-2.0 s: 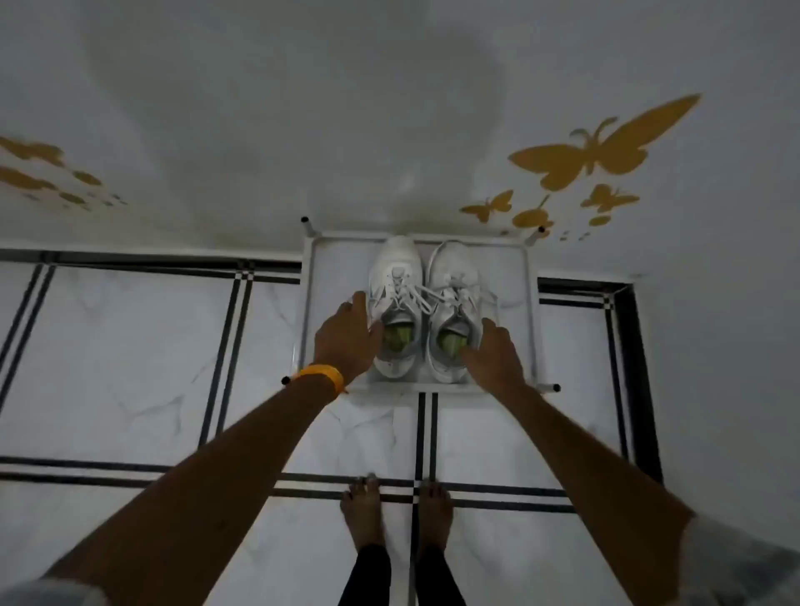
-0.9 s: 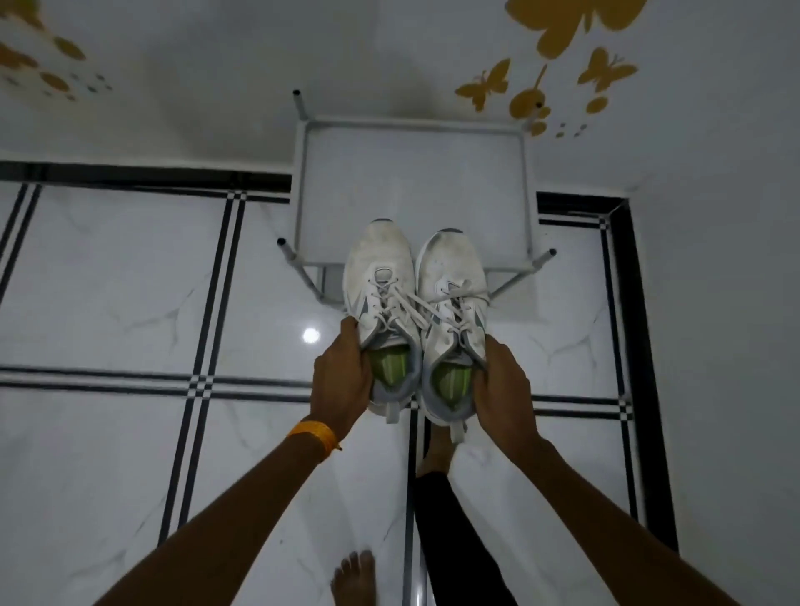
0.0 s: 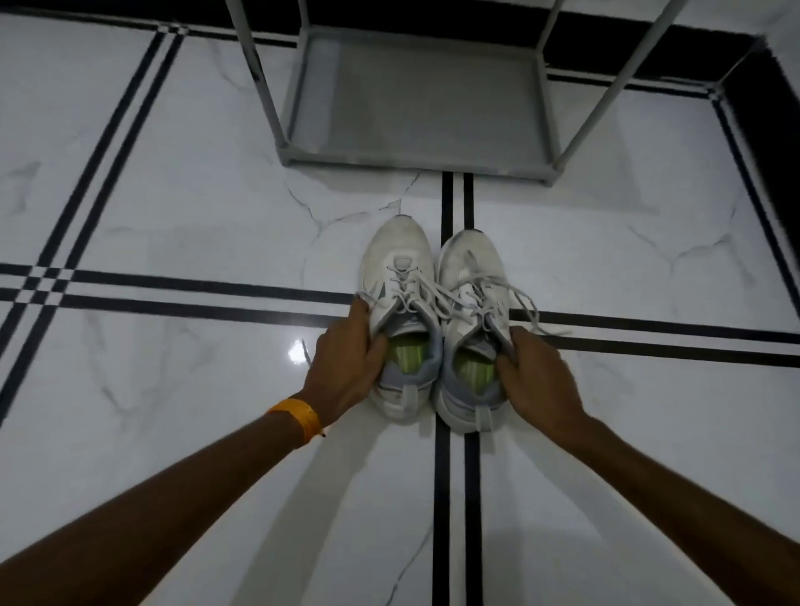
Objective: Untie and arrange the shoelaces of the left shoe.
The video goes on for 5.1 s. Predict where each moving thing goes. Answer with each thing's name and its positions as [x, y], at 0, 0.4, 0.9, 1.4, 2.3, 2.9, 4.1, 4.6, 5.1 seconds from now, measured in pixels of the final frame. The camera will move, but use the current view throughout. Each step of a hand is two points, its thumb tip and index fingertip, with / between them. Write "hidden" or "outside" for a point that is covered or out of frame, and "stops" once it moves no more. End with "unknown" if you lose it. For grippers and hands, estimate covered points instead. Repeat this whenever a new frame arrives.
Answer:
white sneaker with green insole: [401, 317] [401, 333] [397, 340] [401, 344] [406, 373] [407, 387] [400, 370] [402, 360] [401, 331]
white sneaker with green insole: [472, 331] [482, 364] stops
left hand: [391, 320]/[382, 303] [390, 312]/[389, 311] [392, 319]/[372, 323] [368, 289]/[330, 317] [468, 140]/[444, 175] [436, 221]/[439, 171] [432, 171]/[434, 196] [366, 171]/[367, 178] [314, 307]/[307, 298]
right hand: [502, 352]/[503, 353] [430, 308]/[428, 313] [416, 324]/[446, 331] [431, 309]/[471, 327] [505, 167]/[490, 106] outside/[449, 23] [421, 200]/[454, 193] [495, 189]/[508, 223] [525, 318]/[542, 307]

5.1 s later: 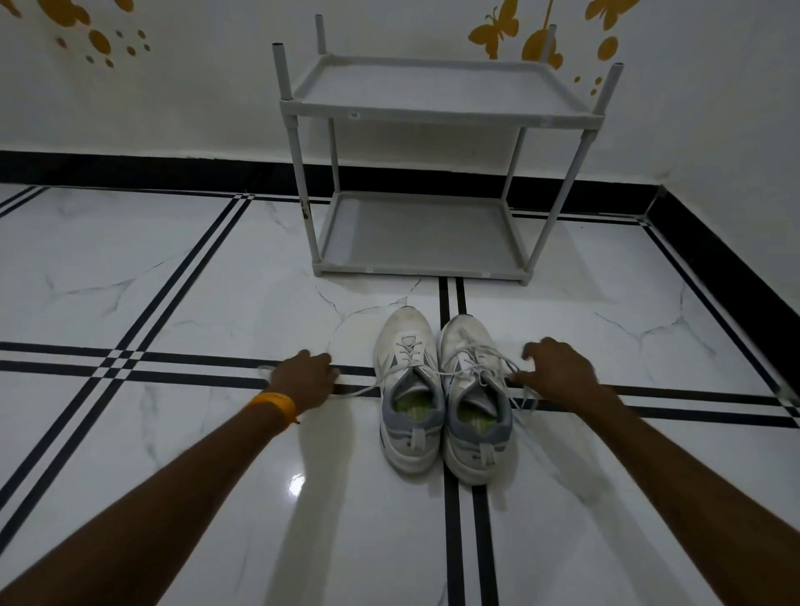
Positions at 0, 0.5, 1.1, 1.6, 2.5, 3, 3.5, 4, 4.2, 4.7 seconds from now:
left hand: [338, 368]/[331, 365] [384, 373]/[385, 369] [386, 361]/[377, 381] [397, 338]/[402, 336] [419, 346]/[418, 340] [411, 357]/[415, 351] [413, 350]/[405, 345] stops
right hand: [512, 373]/[526, 366] [455, 368]/[452, 373] [430, 345]/[427, 354] [417, 333]/[412, 334] [415, 365]/[410, 349] [413, 364]/[408, 346] [416, 354]/[413, 331] [420, 350]/[413, 340] [423, 362]/[417, 355] [418, 357]/[429, 372]

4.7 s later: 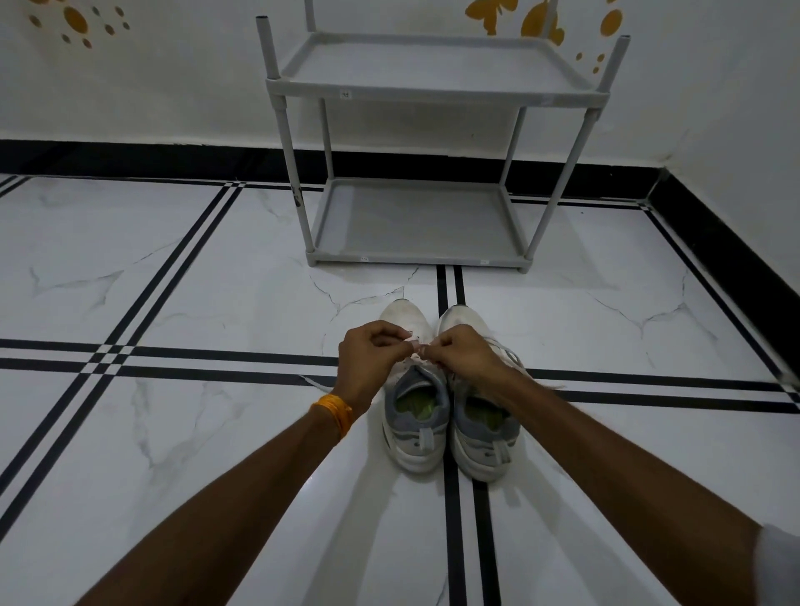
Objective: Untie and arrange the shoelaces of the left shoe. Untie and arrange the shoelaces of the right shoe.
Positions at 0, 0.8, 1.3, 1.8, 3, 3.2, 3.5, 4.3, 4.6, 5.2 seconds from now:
white sneaker with green insole: [412, 387] [411, 386] [410, 387] [409, 387] [412, 389] [411, 389] [413, 389] [354, 379] stops
left hand: [416, 343]/[408, 336] [410, 347]/[408, 349] [381, 359]/[371, 357] [355, 361]/[351, 368] [398, 360]/[391, 366] [346, 342]/[348, 355] [392, 346]/[387, 328] [407, 348]/[420, 333] [467, 372]/[463, 371] [469, 384]/[452, 383]
right hand: [416, 349]/[428, 363] [417, 355]/[414, 348] [446, 349]/[449, 352] [459, 364]/[463, 364] [433, 370]/[435, 370] [439, 362]/[445, 377] [438, 358]/[443, 374] [486, 359]/[478, 348] [503, 367]/[505, 370] [492, 386]/[514, 388]

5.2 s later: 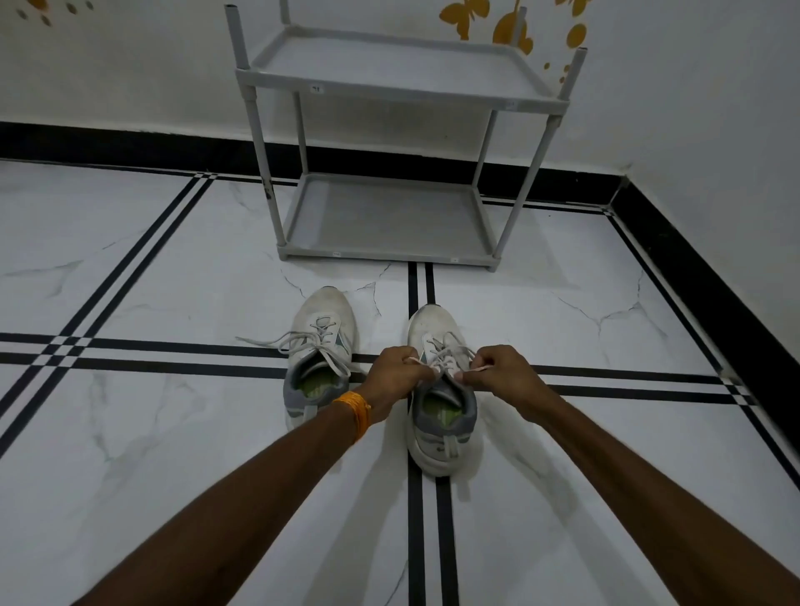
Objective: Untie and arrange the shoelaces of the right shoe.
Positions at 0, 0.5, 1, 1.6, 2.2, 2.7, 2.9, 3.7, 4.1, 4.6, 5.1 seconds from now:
white sneaker with green insole: [439, 389] [437, 389] [433, 401] [434, 404] [433, 403] [435, 406] [436, 404] [434, 401] [430, 392] stops
left hand: [433, 376]/[417, 374] [439, 381]/[421, 378] [427, 327]/[400, 327] [441, 294]/[427, 290] [429, 302]/[426, 296] [425, 292]/[425, 278] [445, 298]/[435, 295] [416, 295]/[416, 303] [313, 338]/[305, 341] [424, 369]/[419, 367] [405, 370]/[402, 372]
right hand: [455, 377]/[476, 379] [443, 387]/[454, 385] [455, 343]/[481, 355] [434, 251]/[436, 253] [449, 253]/[458, 273] [469, 215]/[458, 217] [459, 271]/[455, 270] [463, 292]/[464, 303] [532, 388]/[539, 396] [443, 375]/[443, 376] [454, 372]/[458, 373]

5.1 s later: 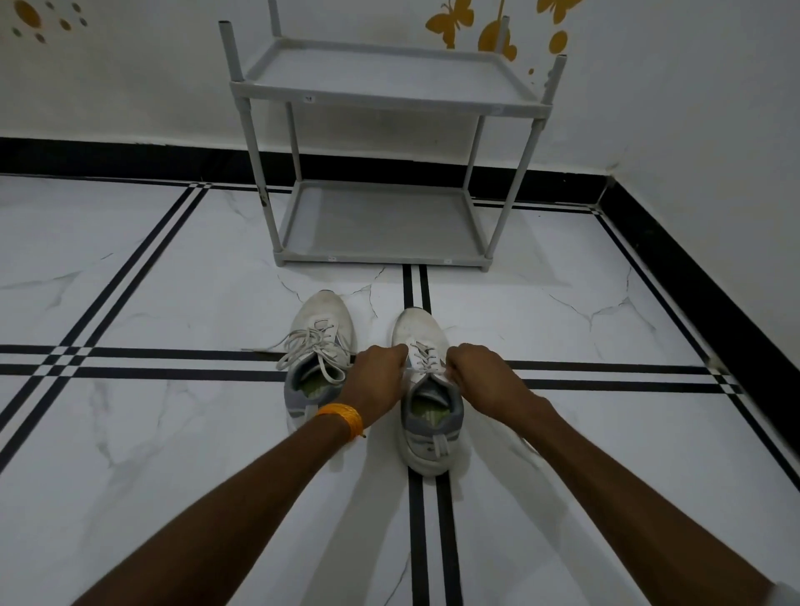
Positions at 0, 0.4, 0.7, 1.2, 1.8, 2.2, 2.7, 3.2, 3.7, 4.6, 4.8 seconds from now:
left hand: [402, 369]/[399, 370] [383, 380]/[386, 377] [388, 373]/[384, 374] [409, 346]/[416, 348] [425, 350]/[431, 340] [429, 360]/[417, 348] [431, 353]/[422, 351] [425, 363]/[430, 357] [417, 359]/[421, 372] [381, 363]/[383, 362] [368, 368]/[371, 369]
right hand: [450, 369]/[454, 370] [459, 387]/[460, 385] [436, 361]/[430, 376] [429, 352]/[428, 341] [423, 366]/[418, 353] [424, 375]/[417, 352] [426, 367]/[415, 347] [427, 366]/[430, 348] [439, 364]/[435, 361] [460, 384]/[471, 394] [463, 376]/[472, 387]

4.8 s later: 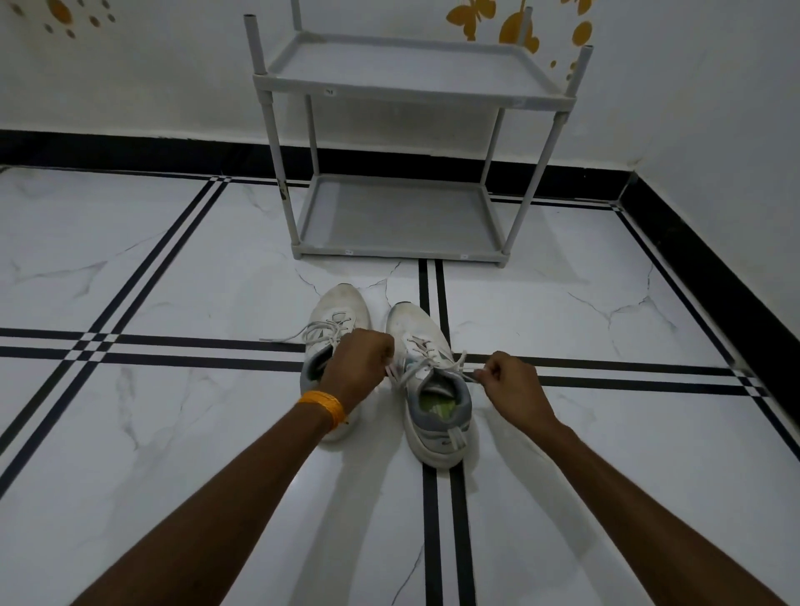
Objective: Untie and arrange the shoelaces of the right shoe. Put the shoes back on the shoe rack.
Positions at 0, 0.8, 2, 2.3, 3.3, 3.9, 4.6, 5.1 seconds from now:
white sneaker with green insole: [334, 359] [334, 359] [334, 359] [334, 359] [334, 359] [348, 355] [401, 45] outside
white sneaker with green insole: [430, 384] [433, 386] [434, 387] [434, 386] [429, 384] [415, 372] [508, 66] outside
left hand: [384, 360]/[387, 361] [415, 347]/[402, 353] [394, 333]/[396, 311] [422, 365]/[422, 367] [421, 353]/[406, 372] [331, 351]/[331, 341] [364, 58]/[367, 40] outside
right hand: [478, 371]/[488, 381] [474, 379]/[479, 392] [490, 354]/[497, 343] [457, 379]/[461, 374] [455, 366]/[462, 380] [442, 371]/[441, 369] [562, 93]/[539, 89] outside

